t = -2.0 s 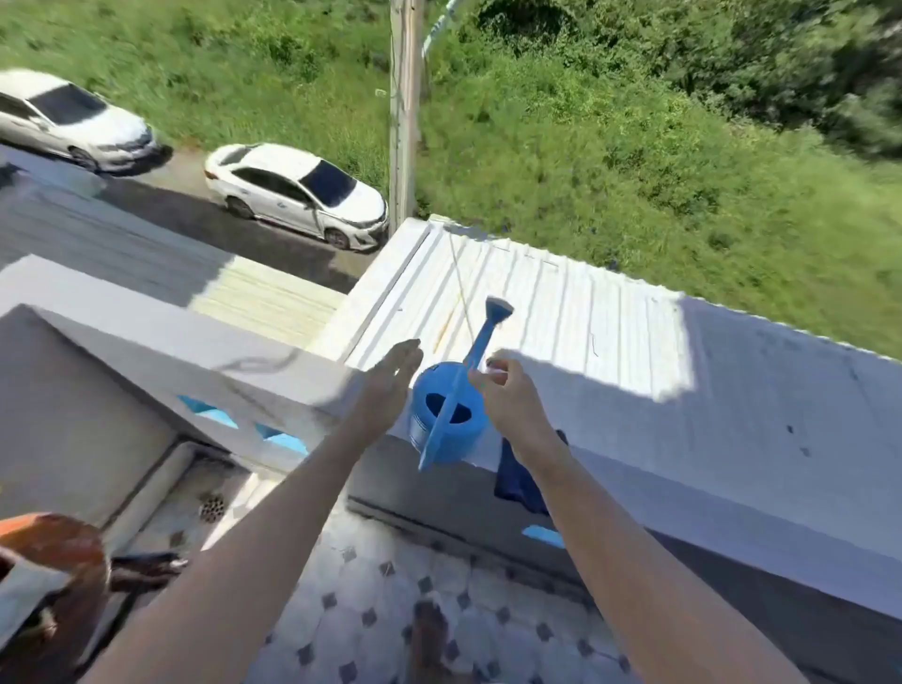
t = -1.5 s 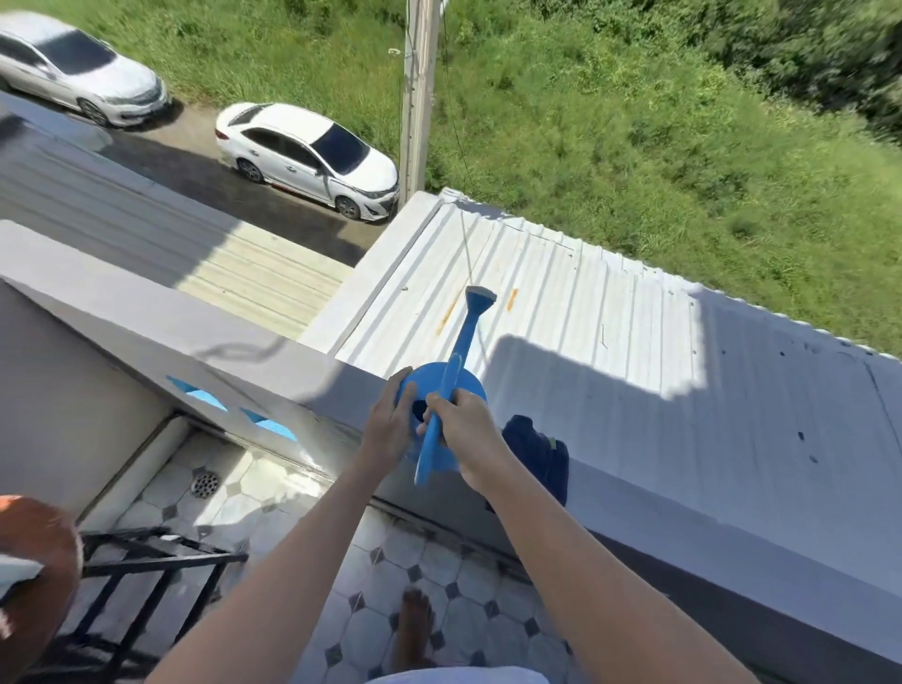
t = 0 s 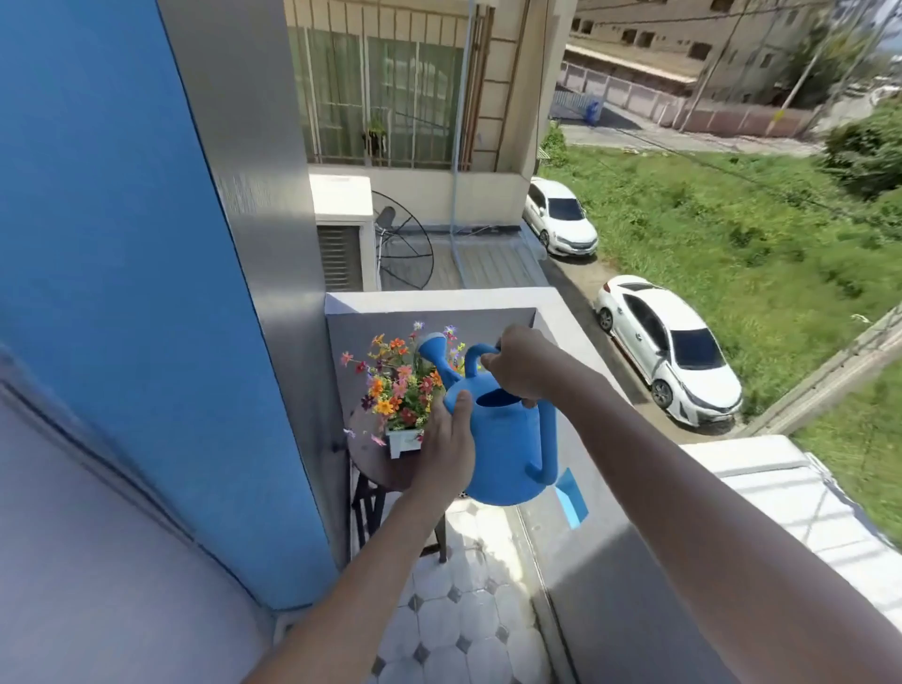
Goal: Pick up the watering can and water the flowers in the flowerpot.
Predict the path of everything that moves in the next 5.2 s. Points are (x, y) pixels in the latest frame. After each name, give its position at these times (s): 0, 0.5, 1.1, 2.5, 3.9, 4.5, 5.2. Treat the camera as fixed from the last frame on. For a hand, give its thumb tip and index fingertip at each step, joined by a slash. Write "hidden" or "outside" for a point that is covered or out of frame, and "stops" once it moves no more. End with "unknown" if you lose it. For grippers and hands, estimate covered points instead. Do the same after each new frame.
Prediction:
blue watering can: (500, 430) (485, 426) (472, 429) (526, 424) (487, 484) (475, 483) (503, 461)
left hand: (468, 386)/(466, 386) (445, 388)/(449, 397) (432, 389)/(434, 402) (502, 374)/(493, 388) (450, 437)/(449, 440) (439, 437)/(442, 449) (468, 417)/(468, 420)
right hand: (493, 357)/(503, 368) (471, 358)/(479, 369) (450, 358)/(462, 364) (527, 356)/(531, 365) (472, 401)/(484, 415) (459, 401)/(469, 412) (503, 386)/(503, 402)

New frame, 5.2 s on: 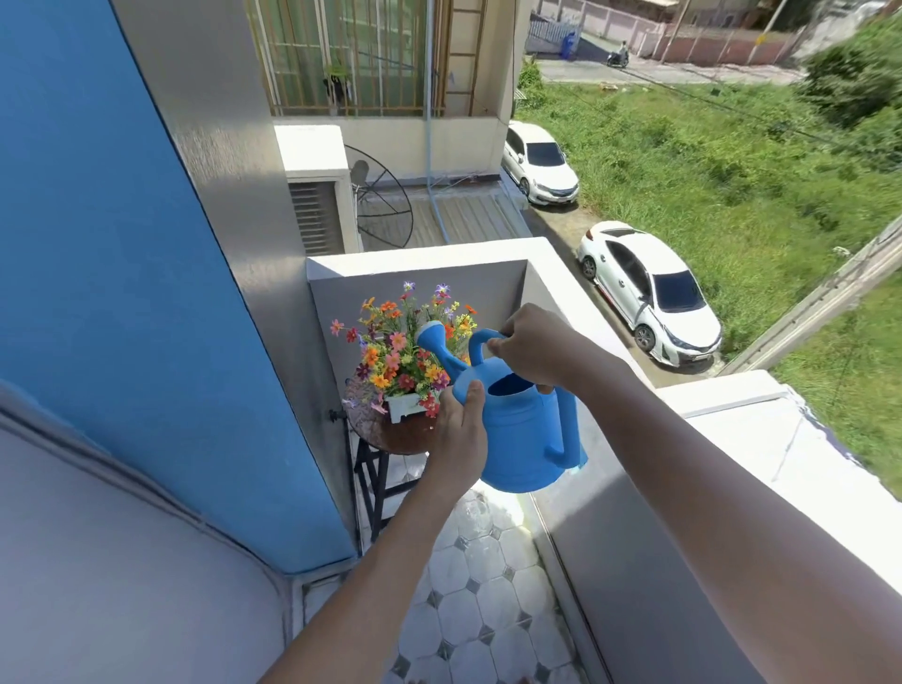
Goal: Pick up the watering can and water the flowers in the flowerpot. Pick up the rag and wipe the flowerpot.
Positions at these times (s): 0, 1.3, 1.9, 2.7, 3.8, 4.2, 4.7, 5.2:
blue watering can: (516, 422) (521, 386) (476, 370) (525, 403) (631, 437) (804, 520) (797, 533) (778, 528)
left hand: (477, 379)/(475, 382) (489, 341)/(488, 346) (437, 323)/(440, 342) (490, 356)/(487, 368) (632, 403)/(627, 392) (814, 481)/(817, 486) (807, 488)/(803, 500) (807, 474)/(809, 483)
right hand: (511, 345)/(512, 361) (514, 310)/(518, 323) (456, 294)/(466, 301) (513, 324)/(521, 337) (682, 412)/(678, 453) (872, 505)/(859, 533) (859, 515)/(841, 527) (874, 532)/(822, 535)

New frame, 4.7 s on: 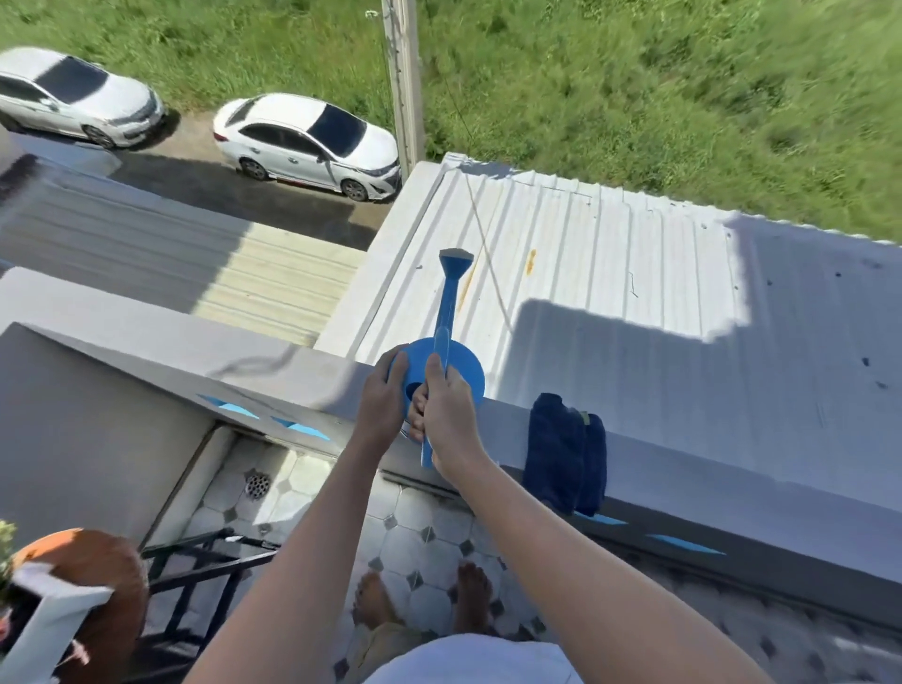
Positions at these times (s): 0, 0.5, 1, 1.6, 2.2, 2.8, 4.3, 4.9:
dark blue rag: (565, 454) (565, 454) (565, 454) (558, 455) (274, 401) outside (56, 542) outside
white flowerpot with colorful flowers: (35, 621) (35, 621) (35, 621) (35, 621) (35, 621) (19, 613) (66, 608) outside
left hand: (403, 355)/(416, 357) (393, 344)/(406, 342) (566, 389)/(562, 381) (557, 432)/(555, 438) (203, 408)/(221, 402) outside outside outside
right hand: (434, 359)/(430, 385) (453, 360)/(435, 391) (578, 440)/(601, 433) (565, 448)/(566, 448) (264, 372)/(270, 350) outside (7, 529)/(21, 509) outside

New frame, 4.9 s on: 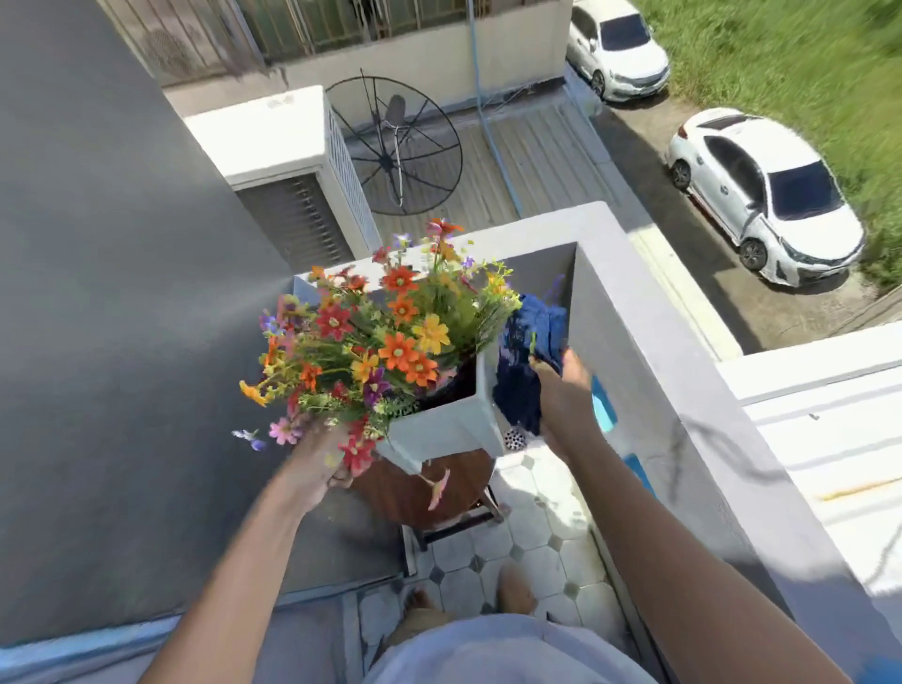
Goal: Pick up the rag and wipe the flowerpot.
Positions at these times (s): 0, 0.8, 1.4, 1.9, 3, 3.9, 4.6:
dark blue rag: (527, 361) (509, 292) (545, 273) (479, 337) (483, 323) (548, 291) (519, 283)
white flowerpot with colorful flowers: (399, 367) (390, 296) (432, 282) (445, 247) (438, 235) (444, 253) (428, 251)
left hand: (367, 418)/(358, 444) (344, 372)/(360, 374) (392, 351)/(413, 368) (421, 332)/(447, 345) (424, 326)/(445, 335) (381, 328)/(376, 355) (466, 303)/(467, 338)
right hand: (532, 363)/(529, 343) (495, 331)/(481, 314) (519, 310)/(522, 288) (464, 362)/(458, 337) (472, 347)/(471, 314) (509, 264)/(515, 260) (488, 300)/(510, 290)

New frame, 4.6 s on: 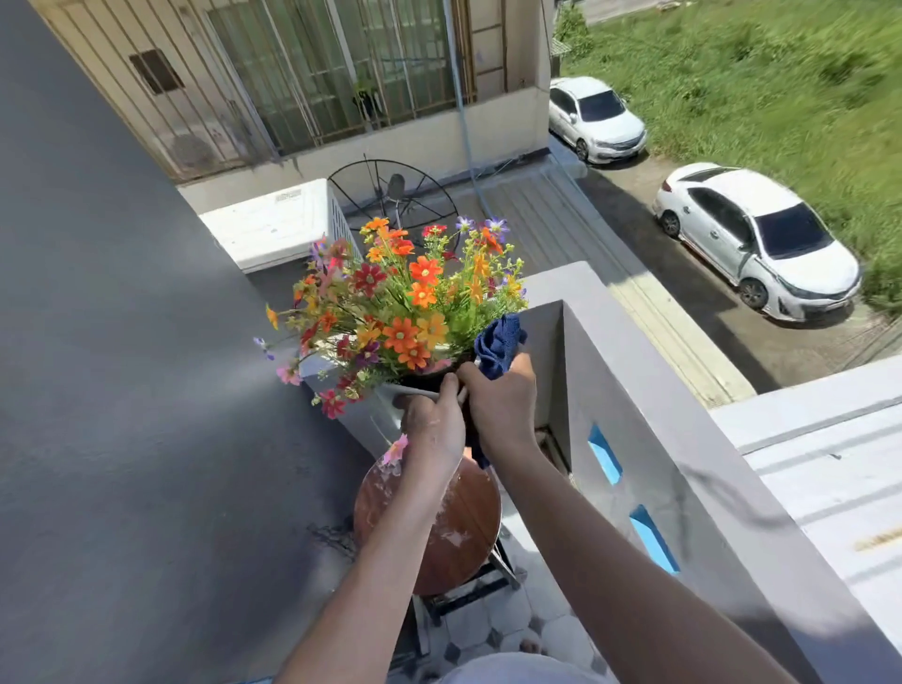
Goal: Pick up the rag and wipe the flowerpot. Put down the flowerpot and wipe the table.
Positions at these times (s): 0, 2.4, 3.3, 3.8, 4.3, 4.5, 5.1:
dark blue rag: (496, 350) (524, 366) (501, 378) (401, 459) (416, 484) (445, 453) (392, 522)
white flowerpot with colorful flowers: (406, 331) (416, 323) (366, 334) (324, 351) (326, 390) stops
left hand: (448, 371)/(453, 402) (380, 371)/(385, 406) (376, 409)/(384, 418) (326, 408)/(337, 421) (317, 435)/(327, 442) (314, 428)/(328, 435) (306, 424)/(318, 430)
right hand: (469, 367)/(488, 356) (520, 325)/(503, 306) (463, 369)/(473, 368) (400, 442)/(397, 435) (398, 519)/(394, 494) (428, 468)/(435, 446) (388, 550)/(384, 528)

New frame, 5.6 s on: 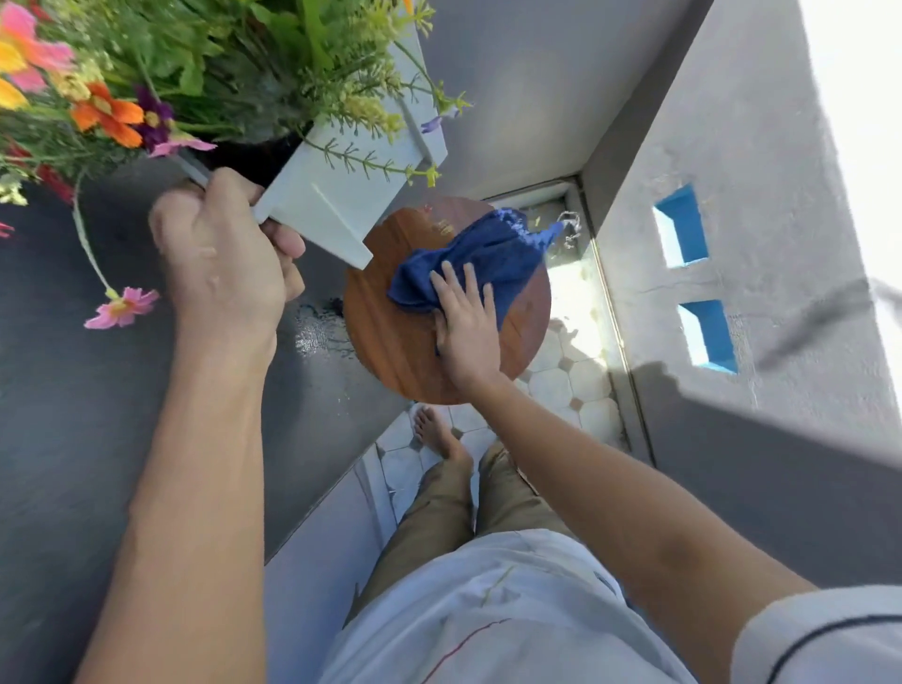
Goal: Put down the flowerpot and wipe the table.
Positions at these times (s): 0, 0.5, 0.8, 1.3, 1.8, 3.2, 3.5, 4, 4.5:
dark blue rag: (475, 264) (479, 339) (502, 279) (507, 269) (418, 236) (495, 248) (459, 357) (550, 333) (577, 367)
white flowerpot with colorful flowers: (268, 99) (284, 109) (281, 104) (277, 99) (266, 112) (308, 176) (343, 187) (436, 247) (440, 267)
left hand: (244, 194)/(297, 220) (252, 206)/(303, 224) (252, 204)/(306, 219) (253, 207)/(300, 222) (249, 207)/(301, 229) (291, 271)/(321, 287) (330, 281)/(351, 286) (403, 328)/(418, 355) (405, 343)/(419, 375)
right hand: (442, 308)/(439, 275) (480, 379)/(473, 348) (514, 297)/(507, 275) (517, 269)/(525, 228) (398, 264)/(400, 221) (487, 270)/(484, 237) (473, 384)/(444, 355) (576, 342)/(571, 314) (601, 358)/(594, 325)

